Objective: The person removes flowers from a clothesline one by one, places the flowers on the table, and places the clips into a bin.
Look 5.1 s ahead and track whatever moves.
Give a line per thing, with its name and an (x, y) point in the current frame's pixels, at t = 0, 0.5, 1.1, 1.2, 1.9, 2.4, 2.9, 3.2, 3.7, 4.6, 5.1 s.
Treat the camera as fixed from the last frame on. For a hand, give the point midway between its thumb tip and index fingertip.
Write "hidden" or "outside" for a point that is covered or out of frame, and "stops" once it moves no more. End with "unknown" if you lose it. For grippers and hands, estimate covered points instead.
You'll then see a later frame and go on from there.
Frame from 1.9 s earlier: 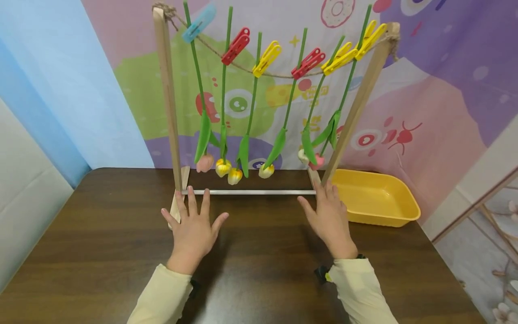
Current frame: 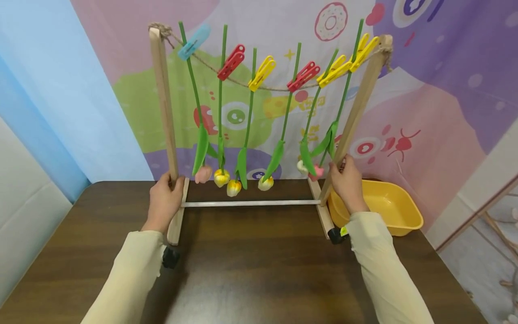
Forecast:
left hand: (183, 176) (182, 179) (182, 178) (183, 179) (182, 181) (181, 183) (182, 183) (183, 182) (175, 181) (184, 168) (189, 148)
right hand: (329, 159) (330, 162) (330, 163) (331, 163) (332, 165) (331, 165) (331, 165) (331, 165) (336, 171) (294, 186) (266, 167)

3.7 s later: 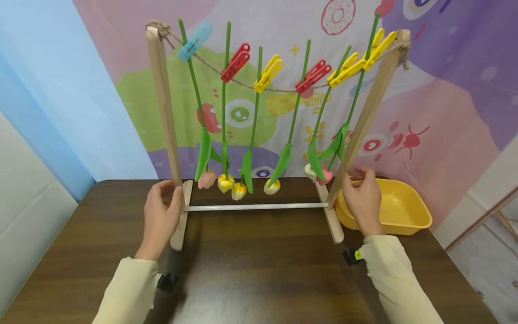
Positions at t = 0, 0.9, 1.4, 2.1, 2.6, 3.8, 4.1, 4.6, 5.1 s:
pink tulip: (205, 135) (205, 135) (205, 135) (205, 135) (205, 129) (197, 131) (193, 129) (186, 131) (178, 139)
blue clothespin: (195, 41) (195, 41) (195, 41) (195, 41) (195, 41) (190, 48) (189, 49) (190, 40) (196, 28)
left hand: (178, 183) (187, 171) (192, 151) (201, 122) (205, 106) (204, 85) (200, 86) (197, 92) (192, 100)
right hand: (343, 171) (301, 188) (271, 170) (230, 107) (208, 46) (199, 39) (200, 40) (203, 33) (214, 24)

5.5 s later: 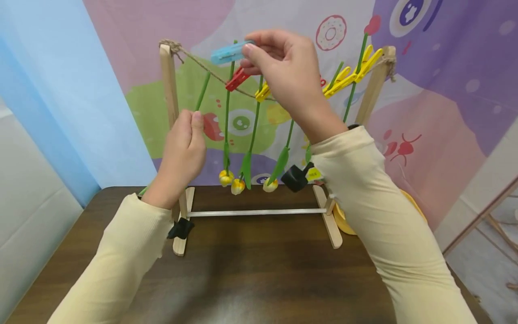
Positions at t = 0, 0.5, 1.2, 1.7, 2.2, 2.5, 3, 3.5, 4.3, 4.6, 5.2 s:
pink tulip: (176, 148) (175, 180) (190, 205) (208, 221) (220, 227) (226, 228) (231, 231) (230, 233) (232, 237) stops
blue clothespin: (229, 53) (284, 87) (325, 143) (356, 176) (363, 196) (357, 204) (348, 210) (348, 216) (354, 221) hidden hidden
left hand: (202, 124) (223, 161) (240, 194) (252, 212) (260, 219) (263, 222) (265, 226) (264, 229) (261, 232) (261, 233) (256, 232)
right hand: (242, 52) (292, 87) (328, 141) (358, 173) (362, 193) (357, 199) (346, 204) (341, 213) (348, 223) (348, 223) (339, 208)

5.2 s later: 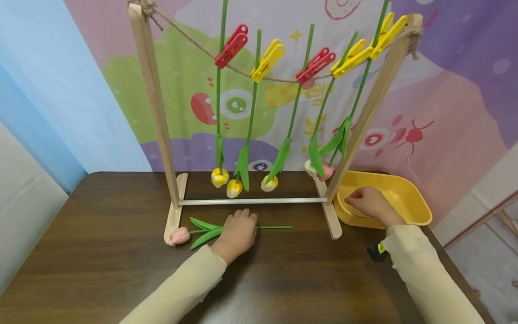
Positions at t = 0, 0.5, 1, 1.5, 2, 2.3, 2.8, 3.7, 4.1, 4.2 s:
left hand: (252, 223) (242, 221) (223, 207) (207, 172) (212, 134) (215, 116) (225, 101) (228, 87) stops
right hand: (340, 199) (320, 197) (300, 191) (282, 158) (264, 103) (255, 65) (242, 44) (238, 37) (234, 44) (234, 45)

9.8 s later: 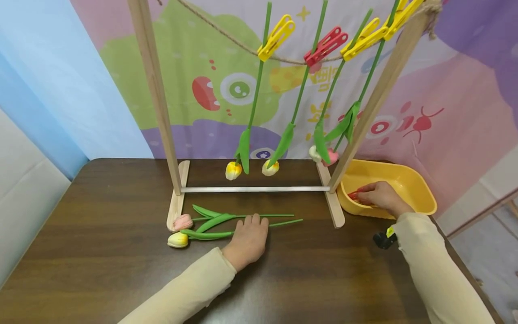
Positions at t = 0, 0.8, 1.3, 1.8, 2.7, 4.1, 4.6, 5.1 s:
left hand: (260, 230) (258, 229) (257, 229) (255, 230) (246, 227) (238, 156) (245, 125) (258, 98)
right hand: (349, 193) (350, 199) (351, 199) (352, 198) (342, 181) (293, 139) (293, 81) (284, 38)

